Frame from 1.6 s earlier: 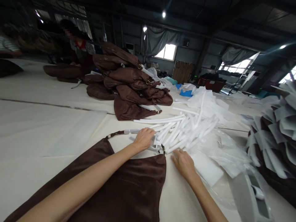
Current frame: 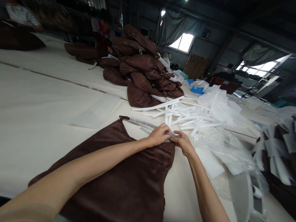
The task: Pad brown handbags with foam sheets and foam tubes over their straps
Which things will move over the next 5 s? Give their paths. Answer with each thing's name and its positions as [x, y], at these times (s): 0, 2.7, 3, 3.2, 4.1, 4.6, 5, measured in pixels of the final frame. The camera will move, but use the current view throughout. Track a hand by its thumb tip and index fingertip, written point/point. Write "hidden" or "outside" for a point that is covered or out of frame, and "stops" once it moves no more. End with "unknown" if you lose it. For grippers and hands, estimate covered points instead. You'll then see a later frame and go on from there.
brown handbag: [118, 173] [133, 145] [133, 145] [133, 145] [133, 145] [133, 145] [100, 160]
small white foam sheet: hidden hidden hidden hidden [186, 174] [187, 190] [194, 180]
right hand: [172, 139]/[173, 133] [223, 170]/[223, 160] [236, 166]/[231, 165] [234, 164]/[231, 164] [212, 180]/[207, 183] [190, 187]/[186, 180] [196, 178]/[192, 172]

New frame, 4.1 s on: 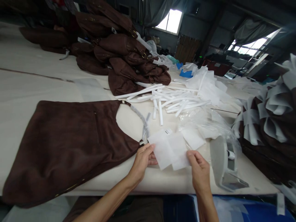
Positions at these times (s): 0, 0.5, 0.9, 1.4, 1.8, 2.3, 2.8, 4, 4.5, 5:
brown handbag: [69, 147] [69, 147] [70, 147] [62, 144] [50, 147] [54, 150] [51, 149] [41, 154] [37, 156] [44, 151]
small white foam sheet: [167, 150] [167, 163] [175, 154] [139, 145] [146, 148] [138, 134] [132, 157] [128, 151] [121, 144] [121, 146]
left hand: [157, 145]/[159, 147] [160, 152]/[160, 158] [146, 149]/[146, 149] [129, 139]/[131, 141] [122, 143]/[122, 148] [119, 148]/[122, 152] [119, 148]/[119, 154] [115, 148]/[124, 143] [122, 151]/[129, 149] [119, 154]/[127, 151]
right hand: [190, 151]/[188, 154] [169, 160]/[168, 155] [176, 152]/[174, 148] [141, 142]/[137, 140] [145, 146]/[140, 142] [141, 131]/[140, 129] [125, 149]/[130, 150] [139, 155]/[141, 140] [127, 146]/[129, 147] [125, 148]/[130, 131]

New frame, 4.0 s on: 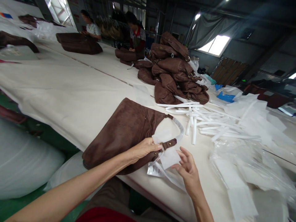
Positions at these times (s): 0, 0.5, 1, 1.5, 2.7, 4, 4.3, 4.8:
brown handbag: [127, 133] [126, 133] [128, 131] [126, 133] [125, 135] [163, 128] [164, 131] [134, 131]
small white foam sheet: [169, 154] [165, 146] [165, 148] [165, 153] [166, 154] [178, 153] [180, 152] [177, 154]
piece of clear tape: hidden hidden hidden hidden hidden hidden outside [217, 192]
left hand: [165, 148]/[167, 146] [168, 153]/[170, 153] [166, 155]/[167, 154] [165, 155]/[162, 153] [167, 156]/[162, 159] [182, 156]/[176, 155] [184, 155]/[177, 156] [181, 156]/[175, 157]
right hand: [176, 163]/[179, 149] [170, 150]/[170, 151] [168, 151]/[172, 137] [169, 154]/[162, 150] [201, 169]/[200, 162] unknown

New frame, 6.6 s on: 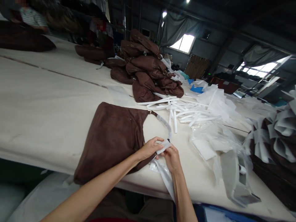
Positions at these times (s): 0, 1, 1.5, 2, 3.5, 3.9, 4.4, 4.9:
brown handbag: [113, 137] [113, 138] [110, 147] [114, 139] [117, 150] [118, 149] [119, 144] [121, 137]
small white foam sheet: [163, 146] [163, 154] [171, 180] stops
small white foam sheet: [206, 150] [218, 176] [187, 159] [154, 140] [161, 132] stops
left hand: [165, 146]/[164, 142] [163, 154]/[162, 153] [148, 130]/[149, 129] [149, 117]/[148, 115] [161, 133]/[158, 135] [161, 134]/[160, 135] [161, 133]/[160, 134] [162, 129]/[159, 132]
right hand: [165, 147]/[164, 147] [212, 187]/[213, 182] unknown

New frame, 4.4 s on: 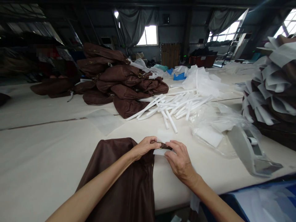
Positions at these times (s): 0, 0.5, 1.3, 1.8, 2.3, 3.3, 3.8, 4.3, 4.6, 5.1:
brown handbag: [121, 182] [120, 174] [120, 181] [118, 185] [121, 186] hidden hidden [131, 162] [122, 175] [122, 171]
small white foam sheet: [163, 142] [163, 142] [161, 149] [161, 154] [164, 151] hidden hidden [168, 143] [168, 145] [168, 147]
piece of clear tape: hidden hidden hidden hidden hidden hidden [273, 156] [278, 177] [230, 166] [167, 147]
left hand: [162, 145]/[161, 145] [160, 142]/[159, 145] [159, 151]/[159, 146] [156, 146]/[158, 150] [164, 152]/[163, 151] unknown
right hand: [169, 154]/[165, 156] [167, 144]/[168, 146] [168, 151]/[163, 147] [170, 155]/[165, 155] [169, 148]/[169, 151] [265, 150]/[267, 155] [276, 154]/[282, 159] [275, 175]/[282, 181] [231, 169]/[233, 175] [169, 149]/[172, 157]

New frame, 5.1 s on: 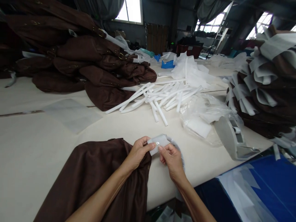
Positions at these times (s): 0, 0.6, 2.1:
brown handbag: [99, 182] [102, 181] [93, 190]
right hand: [160, 146]/[163, 155] [158, 148]/[157, 151] [163, 148]/[161, 145]

